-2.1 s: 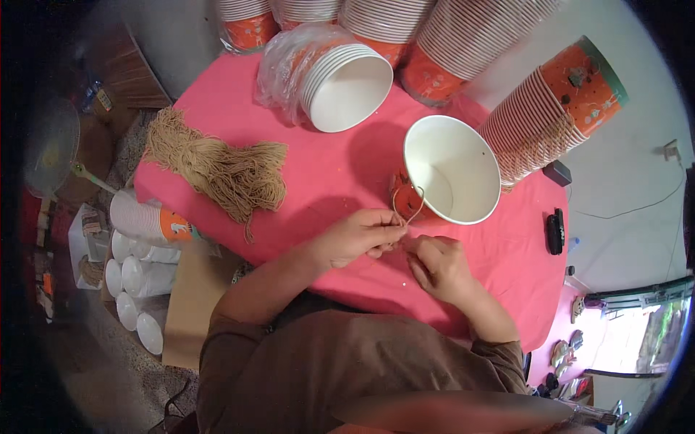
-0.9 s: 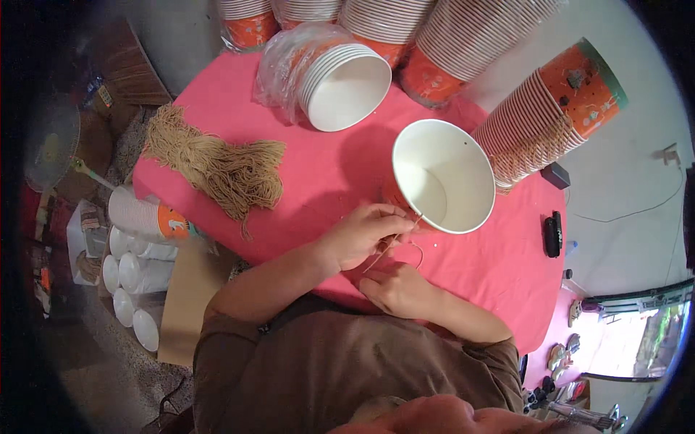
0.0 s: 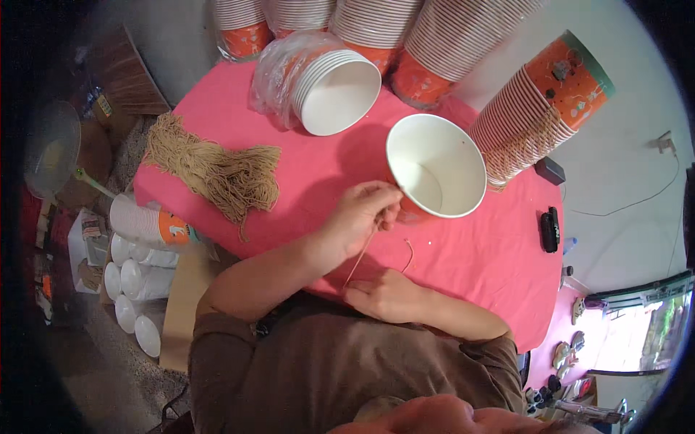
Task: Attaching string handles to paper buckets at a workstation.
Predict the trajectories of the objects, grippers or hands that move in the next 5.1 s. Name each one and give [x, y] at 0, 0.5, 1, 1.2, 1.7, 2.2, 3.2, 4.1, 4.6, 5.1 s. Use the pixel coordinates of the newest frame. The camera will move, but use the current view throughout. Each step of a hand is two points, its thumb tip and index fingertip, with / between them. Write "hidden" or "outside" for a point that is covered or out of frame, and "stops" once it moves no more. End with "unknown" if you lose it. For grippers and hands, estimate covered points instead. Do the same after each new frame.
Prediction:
orange paper bucket with white inside: [433, 169] [414, 152] [421, 166] [400, 180] [403, 184] [403, 184] [411, 184] [425, 178] [432, 176] [433, 175]
piece of tan string: [357, 261] [408, 183] [488, 161] [445, 148] [417, 181] [397, 165] [407, 172] [411, 167] [411, 166] [425, 170]
left hand: [397, 191]/[396, 200] [341, 161]/[343, 146] [363, 159]/[376, 154] [354, 132]/[370, 120] [401, 188]/[403, 186] [397, 217]/[392, 210] [388, 216]/[384, 211] [381, 247]/[398, 231] [385, 246]/[399, 234] [390, 204]/[399, 189]
right hand: [359, 305]/[352, 296] [438, 244]/[440, 206] [532, 126]/[524, 105] [500, 127]/[488, 110] [496, 127]/[484, 112] [418, 240]/[407, 187] [412, 212]/[409, 212] [428, 232]/[430, 227] [427, 235]/[431, 230] [420, 231]/[417, 215]

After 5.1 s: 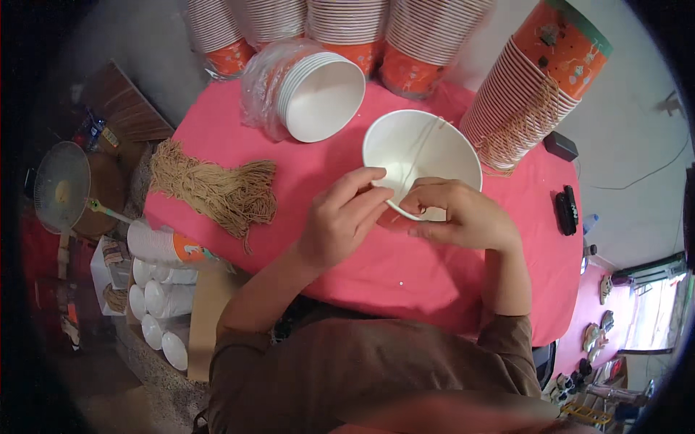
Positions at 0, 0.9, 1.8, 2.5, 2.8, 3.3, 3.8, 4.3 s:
orange paper bucket with white inside: [419, 169] [400, 163] [385, 171] stops
piece of tan string: [413, 165] [396, 188] [384, 170] [368, 183] [374, 184] [364, 181] [360, 183] [370, 176]
left hand: [381, 205]/[386, 188] [349, 178]/[353, 165] [362, 180]/[370, 175] [355, 191]/[364, 190] [367, 191]/[368, 188] [353, 178]/[356, 176] [346, 177]/[355, 179] [351, 180]/[361, 180]
right hand: [415, 230]/[410, 213] [426, 183]/[420, 174] [403, 170]/[407, 160] [373, 178]/[378, 172] [372, 180]/[378, 175] [367, 182]/[374, 182] [365, 188]/[365, 177] [383, 169]/[382, 163]

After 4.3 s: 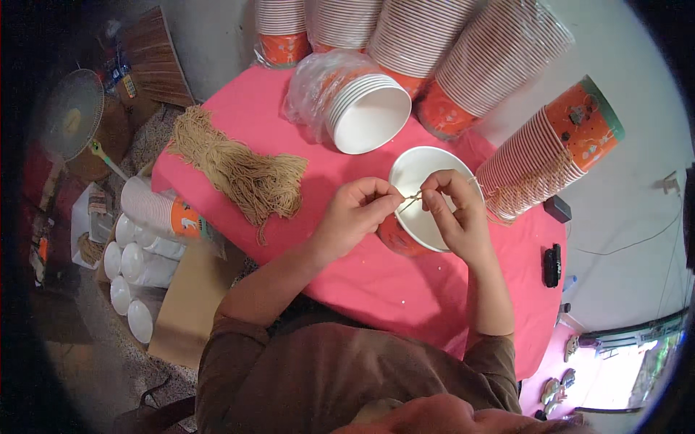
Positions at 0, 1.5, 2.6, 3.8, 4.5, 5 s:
orange paper bucket with white inside: [430, 201] [430, 201] [422, 201] [425, 181] [434, 182] [434, 184]
piece of tan string: [413, 200] [401, 230] [401, 256] [443, 200] [431, 203] [435, 206]
left hand: [395, 199]/[402, 200] [396, 230]/[405, 236] [372, 201]/[366, 210] [426, 229]/[422, 237] [414, 222]/[411, 231] [414, 223]/[415, 229]
right hand: [425, 196]/[426, 191] [408, 257]/[406, 244] [428, 273]/[422, 263] [429, 257]/[435, 255] [415, 272]/[422, 269] [414, 270]/[418, 263]

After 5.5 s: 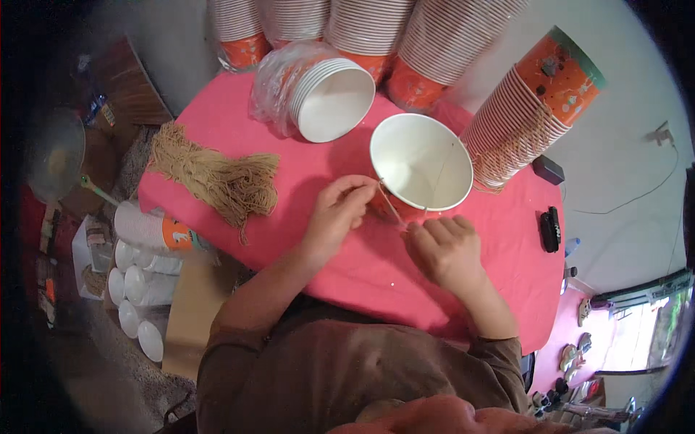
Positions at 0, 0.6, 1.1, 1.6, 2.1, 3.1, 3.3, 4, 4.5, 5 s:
orange paper bucket with white inside: [419, 168] [417, 173] [425, 178] [621, 62] [574, 64] [566, 72] [567, 70] [564, 74] stops
piece of tan string: [406, 226] [425, 218] [403, 111] [501, 104] [581, 109] [571, 103] [569, 96] [562, 100] [558, 102] [543, 124]
left hand: [369, 188]/[373, 186] [369, 171]/[376, 164] [363, 147]/[370, 135] [344, 173]/[347, 171] [345, 177]/[347, 175] [346, 181]/[349, 178] [347, 179]/[349, 177] [348, 182]/[351, 179] [346, 181]/[349, 178] [346, 177]/[347, 175]
right hand: [418, 243]/[420, 234] [451, 239]/[450, 221] [473, 238]/[488, 202] unknown

